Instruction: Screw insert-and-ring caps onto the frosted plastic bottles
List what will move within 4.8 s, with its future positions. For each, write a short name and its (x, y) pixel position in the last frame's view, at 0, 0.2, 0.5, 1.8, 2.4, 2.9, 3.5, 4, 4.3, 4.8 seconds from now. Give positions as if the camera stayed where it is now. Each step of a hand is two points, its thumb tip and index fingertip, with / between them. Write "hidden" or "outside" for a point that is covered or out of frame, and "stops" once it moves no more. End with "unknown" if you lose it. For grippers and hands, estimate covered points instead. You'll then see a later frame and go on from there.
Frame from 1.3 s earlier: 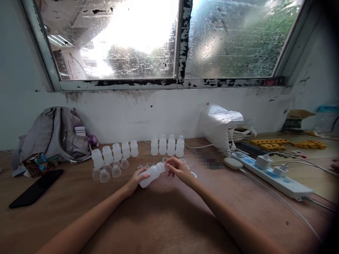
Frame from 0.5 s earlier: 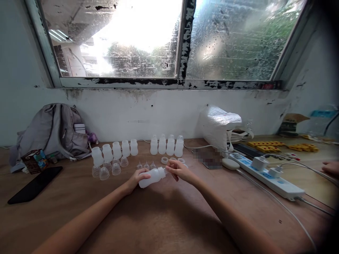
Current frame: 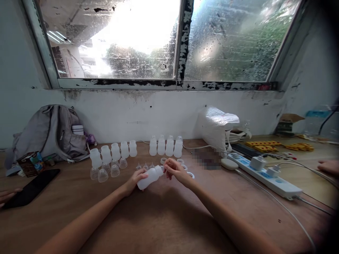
frosted bottle with nipple ring: (150, 177) (151, 177) (156, 186) (154, 177) (153, 172) (155, 173) (153, 179) (152, 184) (151, 186) (150, 196)
clear dome cap: (115, 171) (115, 171) (115, 171) (115, 171) (114, 172) (135, 176) (131, 182) (132, 187) (130, 189) (130, 194)
left hand: (148, 174)/(149, 177) (149, 175)/(151, 176) (157, 184)/(165, 188) (155, 190)/(155, 178) (117, 170)/(120, 163) (135, 177)/(134, 174) (127, 173)/(134, 179) (128, 174)/(134, 187) (127, 175)/(131, 190) (127, 179)/(128, 197)
right hand: (164, 165)/(165, 167) (165, 163)/(166, 167) (165, 168)/(156, 162) (151, 188)/(151, 171) (154, 179)/(156, 170) (158, 174)/(160, 169) (155, 180)/(157, 176) (153, 184)/(156, 178) (153, 188)/(155, 181) (152, 203)/(153, 191)

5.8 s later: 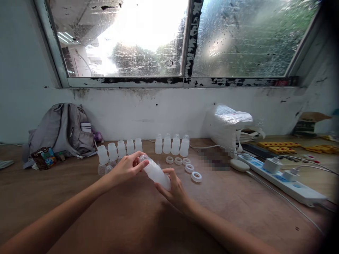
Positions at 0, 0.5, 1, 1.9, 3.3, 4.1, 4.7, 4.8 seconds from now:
frosted bottle with nipple ring: (158, 176) (152, 145) stops
clear dome cap: (145, 161) (152, 133) (151, 136) stops
white screw ring: (197, 176) (197, 176) (197, 176) (197, 176) (197, 176) (173, 165) (165, 174) (166, 176)
clear silicone nipple: (159, 171) (159, 171) (159, 171) (160, 172) (164, 177) (166, 176) (162, 177) (162, 178)
left hand: (147, 163)/(149, 160) (154, 135)/(153, 130) (153, 138)/(151, 134) (152, 168)/(154, 166) (153, 172)/(156, 168) (164, 184)/(169, 180) (163, 180)/(163, 180) (162, 180)/(163, 178)
right hand: (157, 184)/(162, 174) (166, 172)/(167, 169) (166, 177)/(165, 173) (167, 179)/(161, 173) (167, 175)/(165, 169) (173, 169)/(171, 163) (166, 175)/(164, 171) (167, 171)/(167, 173)

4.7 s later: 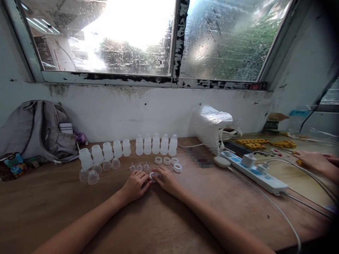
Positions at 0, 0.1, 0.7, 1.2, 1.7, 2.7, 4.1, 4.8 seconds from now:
white screw ring: (154, 176) (154, 177) (147, 179) (146, 181) (141, 184) (142, 184) (138, 187) (149, 168)
clear silicone nipple: (150, 179) (150, 179) (148, 180) (148, 182) (145, 185) (144, 185) (141, 189) (153, 170)
left hand: (151, 183)/(151, 182) (150, 182)/(151, 180) (151, 186)/(151, 175) (149, 186)/(148, 179) (144, 187)/(143, 180) (145, 189)/(145, 179) (141, 194)/(140, 183) (144, 162)/(143, 154)
right hand: (154, 176)/(152, 173) (155, 172)/(155, 175) (151, 177)/(149, 177) (155, 181)/(154, 187) (150, 187)/(153, 192) (144, 186)/(148, 193) (143, 192)/(149, 199) (155, 171)/(156, 173)

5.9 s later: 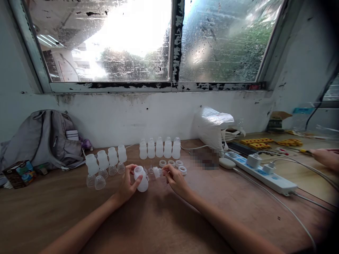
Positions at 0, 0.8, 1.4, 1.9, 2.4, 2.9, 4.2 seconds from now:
frosted plastic bottle: (141, 179) (143, 178) (145, 179) (145, 183) (145, 186) (149, 185) (158, 191)
white screw ring: (156, 172) (157, 170) (157, 173) (156, 176) (158, 181) (159, 180) (164, 177)
clear silicone nipple: (160, 172) (162, 170) (161, 172) (160, 175) (161, 180) (162, 179) (167, 172)
left hand: (140, 176)/(137, 167) (145, 187)/(145, 170) (145, 185)/(147, 175) (145, 184)/(147, 177) (146, 186)/(149, 179) (151, 195)/(152, 177) (167, 198)/(167, 191)
right hand: (165, 172)/(163, 173) (165, 168)/(164, 171) (164, 170)/(163, 171) (163, 171)/(162, 172) (160, 173)/(165, 178) stops

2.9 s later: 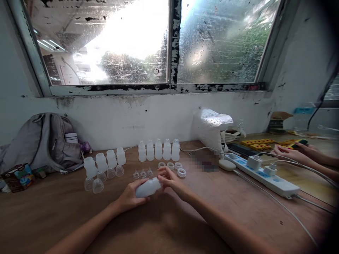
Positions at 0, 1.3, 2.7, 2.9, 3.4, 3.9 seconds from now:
frosted plastic bottle: (147, 188) (155, 194) (157, 180) (157, 178) (156, 181) (154, 185)
clear dome cap: (120, 171) (120, 171) (125, 172) (135, 171) (134, 181) (134, 185)
white screw ring: (157, 183) (161, 180) (148, 168) (146, 172) (143, 180) (141, 184)
clear silicone nipple: (160, 182) (164, 175) (145, 164) (142, 170) (138, 180) (136, 185)
left hand: (148, 199)/(150, 180) (164, 202)/(164, 194) (129, 174)/(128, 165) (132, 169)/(133, 169) (130, 171)/(134, 176) (132, 175)/(137, 185)
right hand: (158, 177)/(159, 173) (156, 179)/(157, 180) (155, 178)/(154, 175) (156, 179)/(156, 173) (155, 182)/(156, 177) (154, 184)/(155, 181)

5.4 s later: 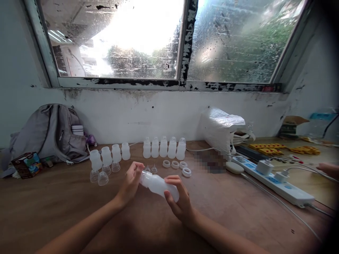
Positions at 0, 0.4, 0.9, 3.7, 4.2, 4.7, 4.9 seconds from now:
frosted plastic bottle: (164, 188) (160, 169) (138, 152) stops
clear dome cap: (145, 178) (146, 153) (137, 141) stops
white screw ring: (148, 180) (150, 157) (137, 145) stops
white screw ring: (187, 172) (187, 172) (187, 172) (187, 172) (184, 167) (163, 180) (164, 175)
clear silicone nipple: (144, 178) (146, 154) hidden (138, 141) stops
clear silicone nipple: (149, 177) (149, 177) (149, 177) (149, 177) (148, 178) (154, 183) (157, 187)
left hand: (141, 165)/(145, 170) (148, 153)/(147, 150) (140, 144)/(138, 139) (131, 176)/(133, 177) (146, 182)/(148, 179) (154, 189)/(158, 179) (156, 193)/(162, 185)
right hand: (168, 192)/(166, 183) (167, 176)/(168, 166) (168, 175)/(166, 170) unknown

